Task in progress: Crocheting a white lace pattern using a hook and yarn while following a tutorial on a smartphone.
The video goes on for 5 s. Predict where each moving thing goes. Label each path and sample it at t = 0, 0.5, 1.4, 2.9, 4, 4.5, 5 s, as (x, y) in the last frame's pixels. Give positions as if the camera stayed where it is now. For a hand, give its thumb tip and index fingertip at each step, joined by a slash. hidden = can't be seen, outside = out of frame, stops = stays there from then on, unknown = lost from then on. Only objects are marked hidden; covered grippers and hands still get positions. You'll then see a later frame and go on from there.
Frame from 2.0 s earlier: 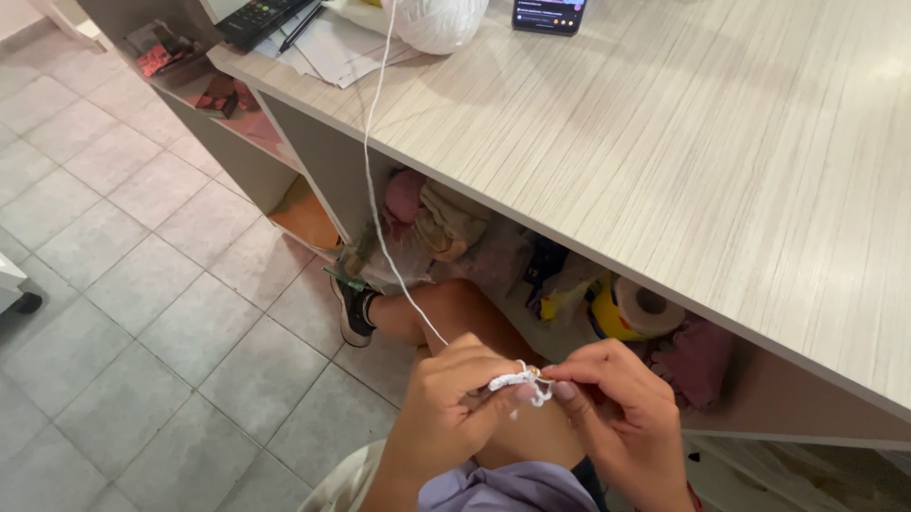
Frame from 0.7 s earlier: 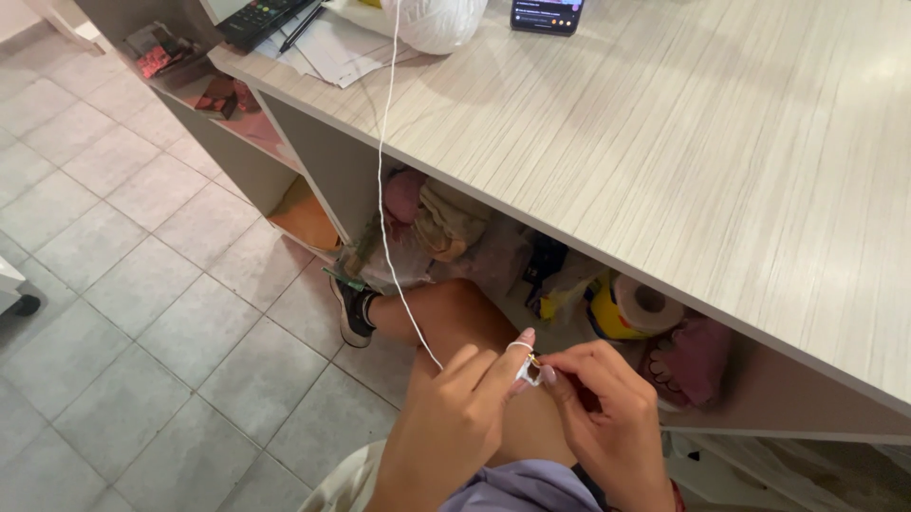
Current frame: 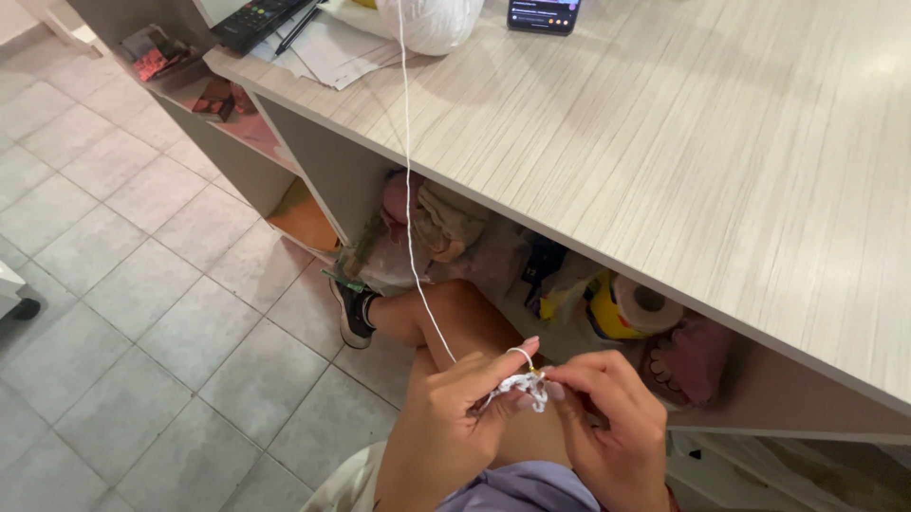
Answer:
white crocheted lace piece: (525, 388) (530, 391) (525, 397) (554, 348) (675, 212) (667, 203) (660, 202)
gold crochet hook: (539, 374) (542, 371) (544, 376) (563, 330) (692, 213) (778, 193) (793, 190)
left hand: (527, 390)/(535, 345) (529, 400)/(531, 344) (532, 397)/(550, 360) (517, 331)/(549, 330) (701, 201)/(688, 208) (695, 190)/(681, 199) (671, 180)/(665, 205)
right hand: (551, 382)/(547, 375) (552, 380)/(546, 372) (555, 382)/(545, 368) (570, 342)/(571, 330) (711, 203)/(704, 193) (756, 175)/(726, 167) (717, 181)/(718, 173)

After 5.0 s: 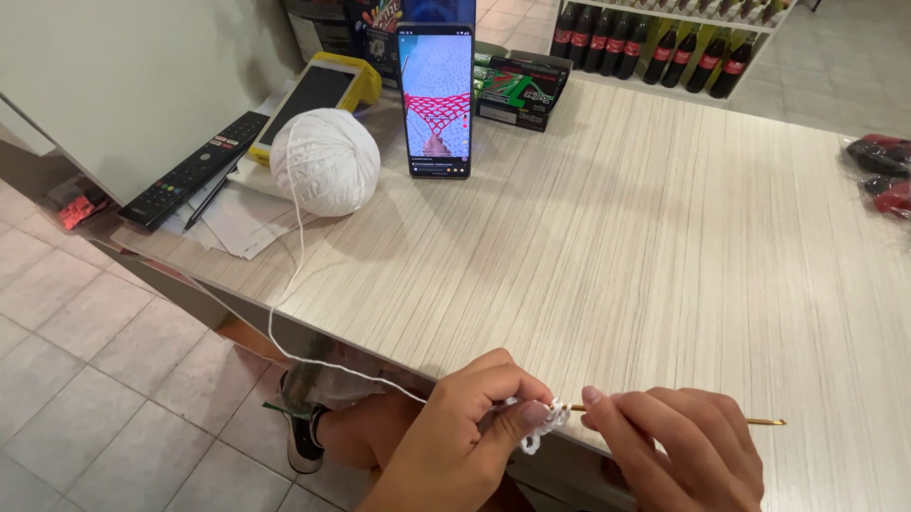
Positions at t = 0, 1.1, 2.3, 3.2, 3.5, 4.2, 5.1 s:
white crocheted lace piece: (545, 422) (566, 429) (570, 434) (543, 442) (565, 439) (551, 451) (542, 467)
gold crochet hook: (655, 414) (584, 424) (578, 413) (576, 415) (576, 425) (576, 433) (660, 451)
left hand: (550, 403)/(552, 419) (569, 433)/(564, 424) (575, 427)/(558, 418) (579, 459)/(567, 426) (566, 434)/(561, 428) (557, 439)/(552, 444) (554, 452)/(546, 465)
right hand: (593, 396)/(589, 395) (589, 433)/(577, 412) (595, 419)/(584, 412) (580, 430)/(583, 418) (580, 437)/(581, 429) (585, 427)/(578, 422) (643, 437)/(595, 438)

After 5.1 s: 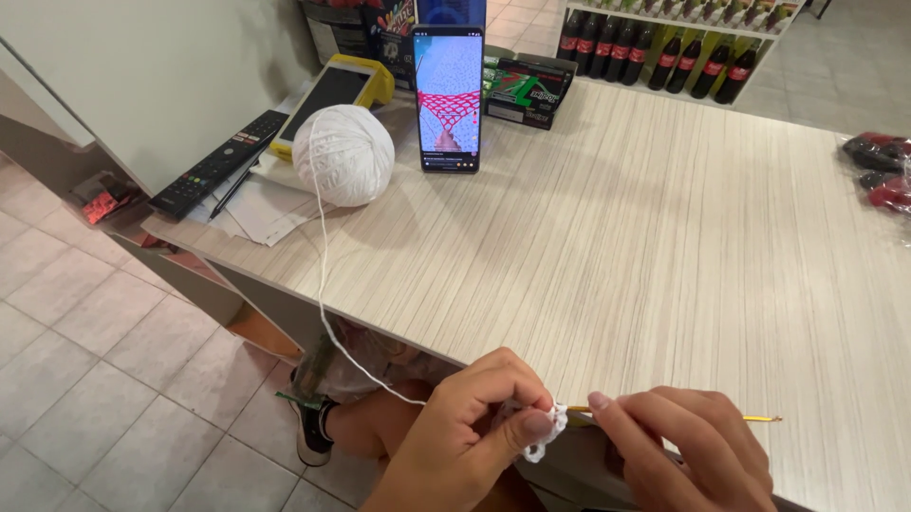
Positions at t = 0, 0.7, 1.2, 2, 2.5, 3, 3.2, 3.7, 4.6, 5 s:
white crocheted lace piece: (545, 428) (553, 439) (545, 428) (558, 403) (555, 409) (556, 422) (564, 415) (565, 406) (559, 399) (566, 396)
gold crochet hook: (655, 414) (592, 421) (586, 413) (592, 384) (597, 382) (597, 378) (602, 378) (606, 382) (617, 374) (621, 374)
left hand: (556, 413)/(549, 428) (566, 437)/(563, 433) (586, 442)/(578, 421) (557, 402)/(556, 373) (553, 383)/(561, 365) (563, 391)/(555, 341) (569, 456)/(554, 342) (543, 399)/(534, 341) (516, 374)/(518, 343) (519, 391)/(519, 362)
right hand: (639, 403)/(594, 402) (609, 421)/(591, 414) (592, 425)/(581, 404) (588, 401)/(590, 418) (588, 397)/(589, 418) (580, 402)/(576, 394) (584, 400)/(579, 396) (592, 401)/(585, 394) (596, 392)/(593, 384) (600, 391)/(597, 383)

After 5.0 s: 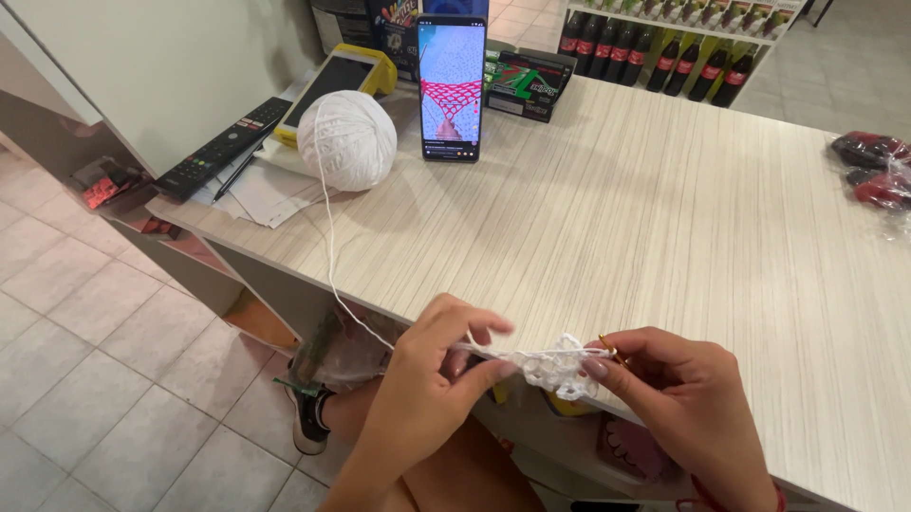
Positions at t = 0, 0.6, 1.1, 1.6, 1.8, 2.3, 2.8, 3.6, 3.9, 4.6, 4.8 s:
white crocheted lace piece: (558, 370) (565, 369) (562, 392) (536, 417) (533, 433) (530, 438) (550, 425) (537, 446) (534, 447) stops
gold crochet hook: (611, 348) (615, 349) (608, 358) (575, 387) (558, 406) (558, 408) (571, 399) (548, 414) (547, 416) stops
left hand: (512, 362)/(514, 335) (438, 291)/(477, 262) (420, 312)/(442, 297) (494, 442)/(483, 404) (523, 434)/(479, 413) (524, 415)/(535, 408) (547, 405)/(544, 394) (548, 431)/(534, 400) (531, 436)/(531, 399) (525, 436)/(531, 408) (525, 436)/(530, 411)
right hand: (590, 365)/(587, 358) (593, 366)/(594, 360) (589, 384)/(588, 378) (558, 413)/(554, 406) (542, 432)/(537, 421) (547, 429)/(540, 419) (589, 424)/(553, 407) (568, 436)/(552, 413) (564, 437)/(553, 416) (561, 441)/(549, 421) (557, 440)/(548, 421)

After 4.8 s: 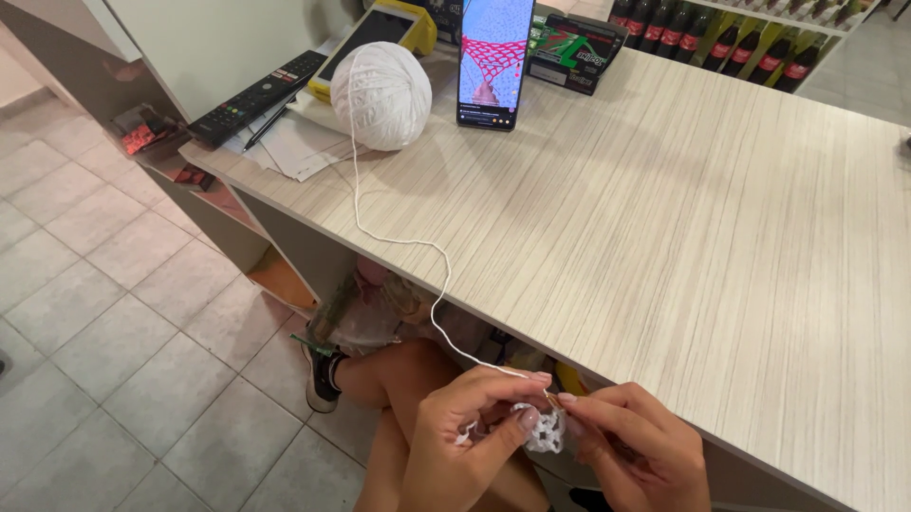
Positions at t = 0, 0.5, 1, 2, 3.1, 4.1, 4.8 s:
white crocheted lace piece: (542, 428) (552, 420) (530, 417) (526, 433) (525, 442) (558, 415) (538, 418)
gold crochet hook: (555, 400) (563, 398) (556, 405) (608, 417) (552, 421) (574, 404) (569, 403)
left hand: (538, 412)/(546, 388) (549, 410)/(555, 401) (563, 418)/(555, 394) (546, 426)/(550, 398) (551, 440)/(556, 405) (566, 409)/(565, 393) (557, 408)/(557, 391)
right hand: (569, 421)/(563, 401) (575, 418)/(566, 399) (564, 420)/(559, 410) (606, 410)/(575, 410) (611, 437)/(555, 409) (586, 410)/(568, 403) (581, 412)/(569, 406)

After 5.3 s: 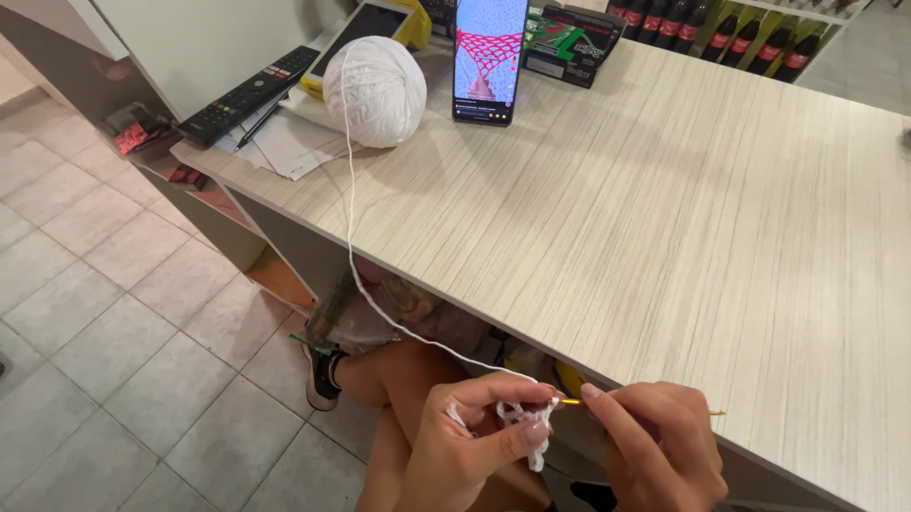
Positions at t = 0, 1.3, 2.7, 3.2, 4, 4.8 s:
white crocheted lace piece: (530, 430) (530, 437) (515, 443) (516, 442) hidden (536, 410)
gold crochet hook: (619, 405) (561, 413) (562, 423) (561, 418) hidden (552, 406)
left hand: (547, 423)/(552, 397) (557, 435)/(554, 401) (542, 432)/(542, 421) (541, 427)/(543, 418) (540, 403)/(552, 390) (538, 403)/(534, 389)
right hand: (598, 398)/(586, 390) (595, 422)/(561, 407) (580, 423)/(566, 420) (580, 420)/(567, 417) (568, 417)/(557, 406) (568, 413)/(553, 404)

